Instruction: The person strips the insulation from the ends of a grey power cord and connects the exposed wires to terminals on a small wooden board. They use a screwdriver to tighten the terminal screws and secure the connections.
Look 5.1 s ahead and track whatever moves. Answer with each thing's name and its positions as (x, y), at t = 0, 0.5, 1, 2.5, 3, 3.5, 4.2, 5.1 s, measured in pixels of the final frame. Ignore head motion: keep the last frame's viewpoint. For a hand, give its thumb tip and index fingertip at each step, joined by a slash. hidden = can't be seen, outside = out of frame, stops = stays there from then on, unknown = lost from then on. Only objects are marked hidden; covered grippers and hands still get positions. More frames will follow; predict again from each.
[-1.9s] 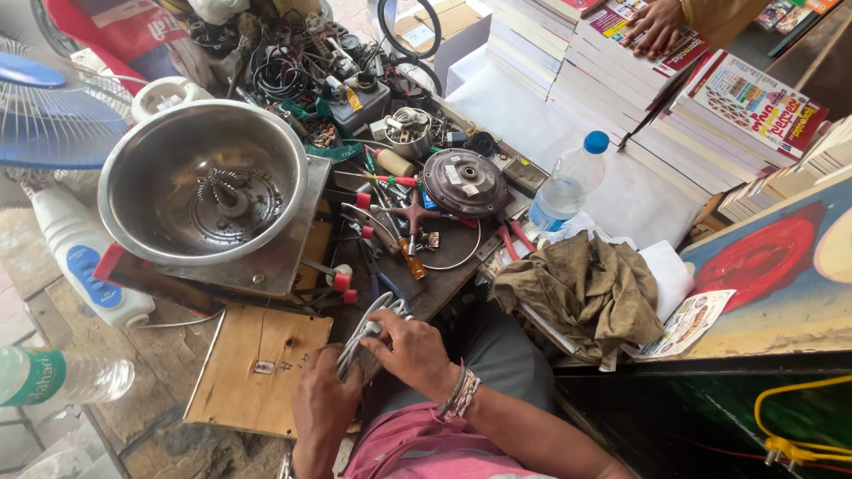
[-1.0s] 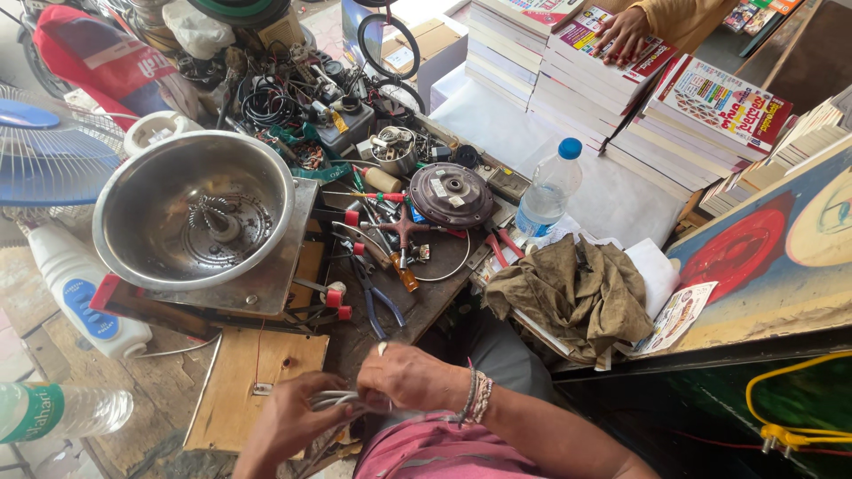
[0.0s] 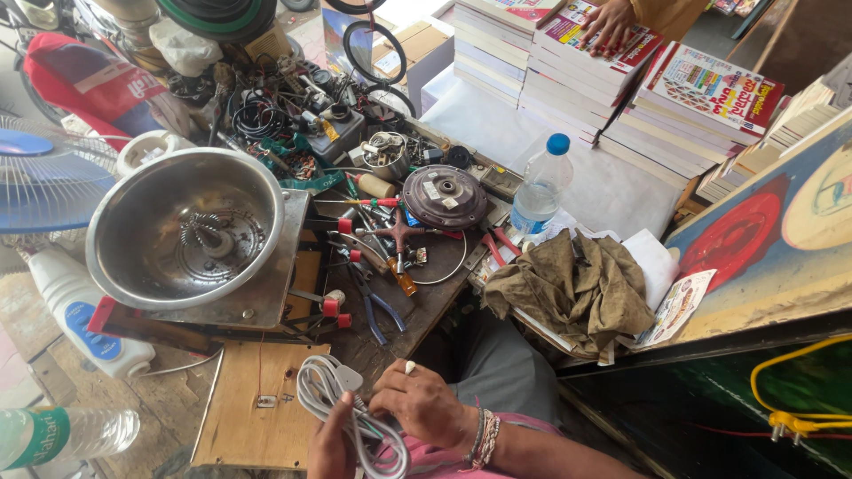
grey power cord: (346, 410) (340, 419) (323, 433) (342, 391) (325, 353) (460, 345) (408, 300) (415, 287)
left hand: (343, 401)/(355, 392) (352, 412)/(359, 401) (333, 418)/(345, 411) (256, 406)/(268, 395) (212, 429)/(207, 414) (419, 371)/(407, 370) (340, 387)/(365, 396) (422, 407)/(424, 401)
right hand: (384, 408)/(377, 408) (417, 363)/(408, 359) (496, 274)/(498, 273) (528, 239)/(527, 234) (595, 192)/(595, 191) (707, 254)/(708, 248) (481, 404)/(460, 413) (422, 374)/(420, 363)

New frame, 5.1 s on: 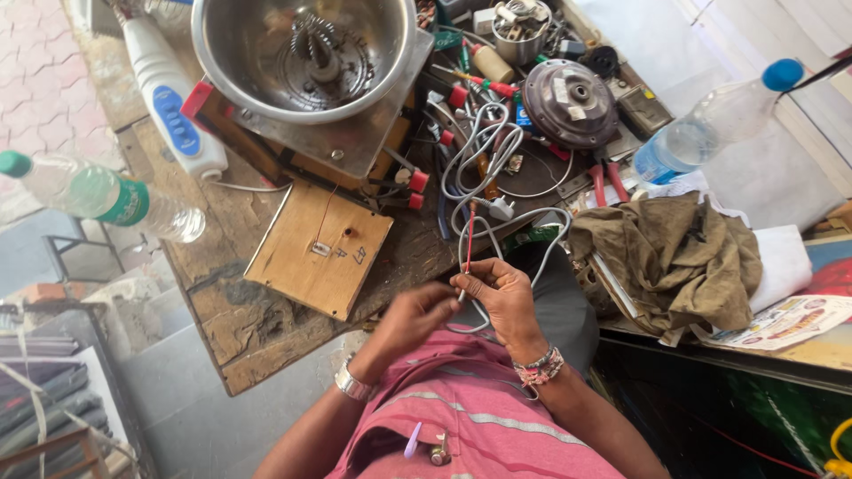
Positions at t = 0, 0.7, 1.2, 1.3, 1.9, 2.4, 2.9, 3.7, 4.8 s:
left hand: (453, 307)/(456, 302) (431, 253)/(437, 248) (420, 258)/(421, 257) (433, 269)/(438, 260) (422, 264)/(417, 259) (426, 275)/(437, 263) (439, 275)/(439, 271) (424, 284)/(431, 270) (445, 323)/(428, 313)
right hand: (464, 278)/(465, 268) (448, 265)/(443, 266) (473, 259)/(460, 258) (463, 266)/(456, 269) (455, 289)/(444, 291) (455, 289)/(444, 279) (451, 282)/(446, 282) (454, 285)/(445, 278) (447, 312)/(445, 304)

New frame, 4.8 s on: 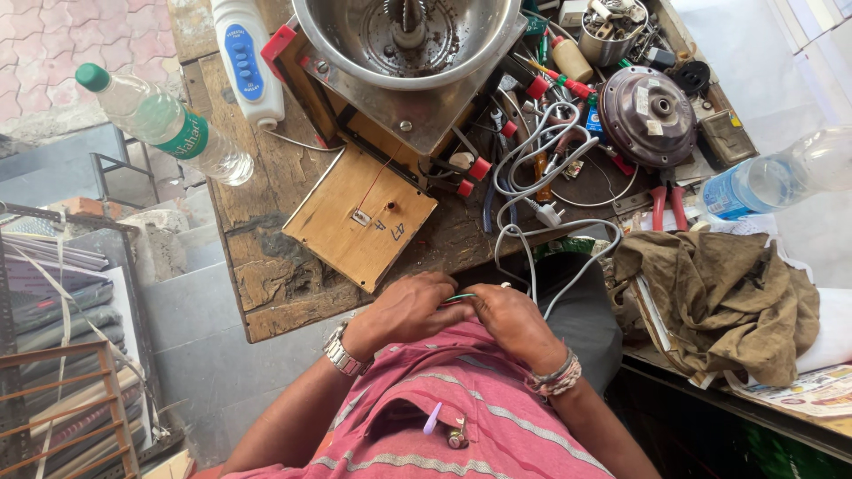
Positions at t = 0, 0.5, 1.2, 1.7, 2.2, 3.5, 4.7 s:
left hand: (466, 313)/(450, 301) (459, 298)/(435, 302) (461, 298)/(458, 267) (435, 286)/(425, 297) (336, 275)/(347, 282) (339, 238)/(366, 228) (333, 234)/(364, 226)
right hand: (469, 303)/(468, 295) (468, 294)/(463, 269) (468, 289)/(470, 283) (465, 290)/(462, 278) (473, 278)/(468, 272) (423, 235)/(418, 236) (417, 229)/(412, 234)

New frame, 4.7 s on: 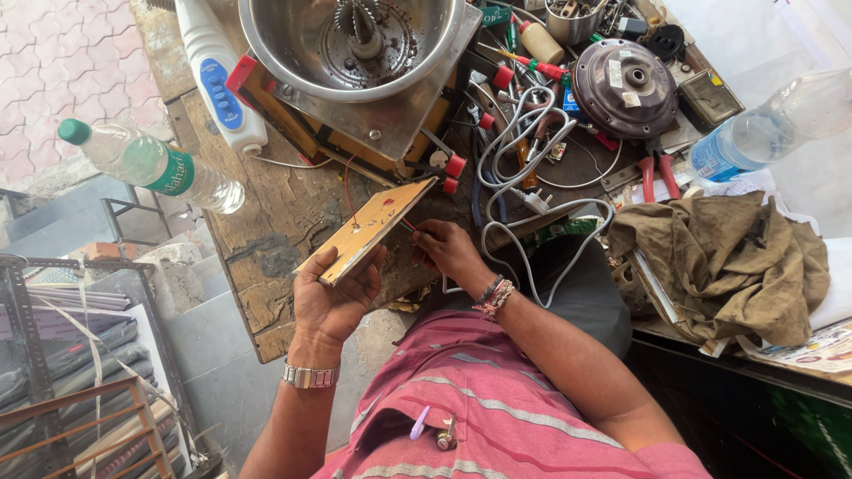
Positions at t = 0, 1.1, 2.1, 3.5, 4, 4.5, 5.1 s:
small wooden board: (366, 229) (373, 239) (390, 255) (394, 256) (395, 255) (403, 242) (402, 247)
left hand: (331, 249)/(361, 236) (345, 264)/(371, 248) (367, 279)/(388, 266) (404, 230)/(382, 212) (400, 225)/(394, 213) (389, 214)/(384, 206) (384, 211)/(389, 211)
right hand: (414, 232)/(411, 237) (408, 217)/(397, 223) (428, 235)/(422, 224) (433, 235)/(428, 214) (428, 245)/(424, 228) (427, 259)/(420, 246) (444, 251)/(430, 235)

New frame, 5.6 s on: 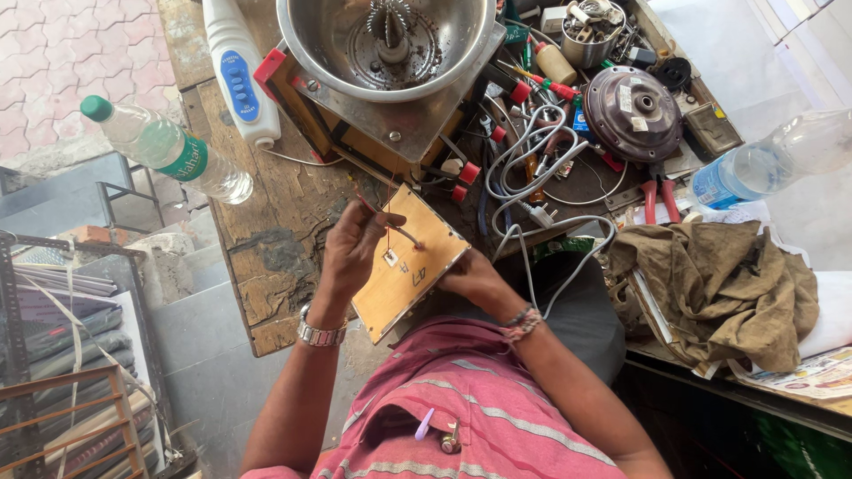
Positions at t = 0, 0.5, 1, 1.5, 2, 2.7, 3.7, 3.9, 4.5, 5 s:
small wooden board: (405, 262) (403, 256) (400, 260) (402, 252) (373, 248) (372, 240) stops
left hand: (381, 218)/(389, 212) (341, 196)/(348, 195) (316, 221)/(317, 207) (348, 277)/(335, 283) (382, 255)/(389, 248) (438, 250)/(440, 252) (450, 268)/(455, 264) (450, 264)/(452, 262) (450, 262)/(450, 260) (432, 242)/(431, 239)
right hand: (434, 279)/(425, 244) (445, 249)/(437, 259) (442, 250)/(437, 260) (447, 244)/(442, 253) (418, 244)/(412, 253) (467, 243)/(463, 244) (460, 271)/(459, 268) (457, 279)/(455, 273) (455, 258)/(457, 255) (434, 234)/(440, 232)

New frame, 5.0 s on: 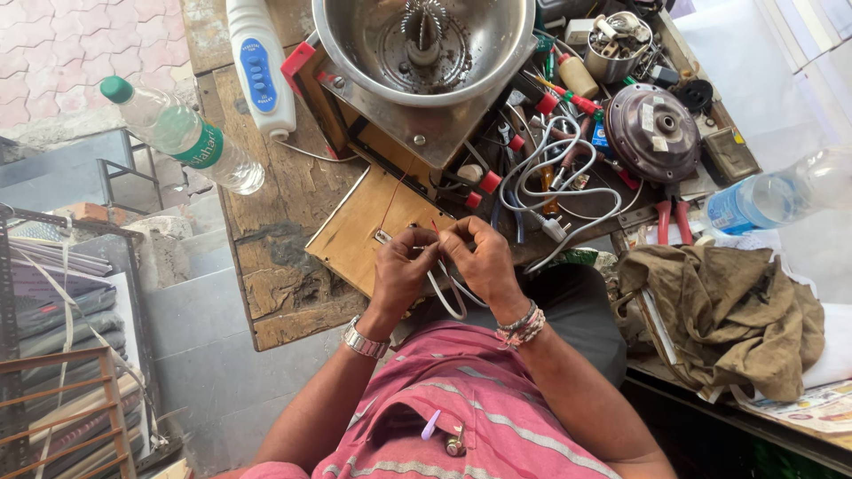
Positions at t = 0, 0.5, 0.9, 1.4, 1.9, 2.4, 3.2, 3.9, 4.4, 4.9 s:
left hand: (440, 245)/(438, 242) (420, 227)/(426, 228) (409, 229)/(402, 217) (444, 259)/(444, 238) (420, 241)/(424, 233) (420, 238)/(421, 226) (426, 244)/(429, 231) (428, 248)/(433, 237) (432, 248)/(434, 237) (437, 282)/(448, 275)
right hand: (442, 237)/(448, 236) (454, 232)/(452, 228) (438, 250)/(434, 240) (440, 248)/(443, 242) (445, 240)/(445, 246) (455, 235)/(451, 213) (467, 238)/(456, 217) (453, 238)/(456, 233) (457, 241)/(469, 250) (456, 258)/(429, 235)

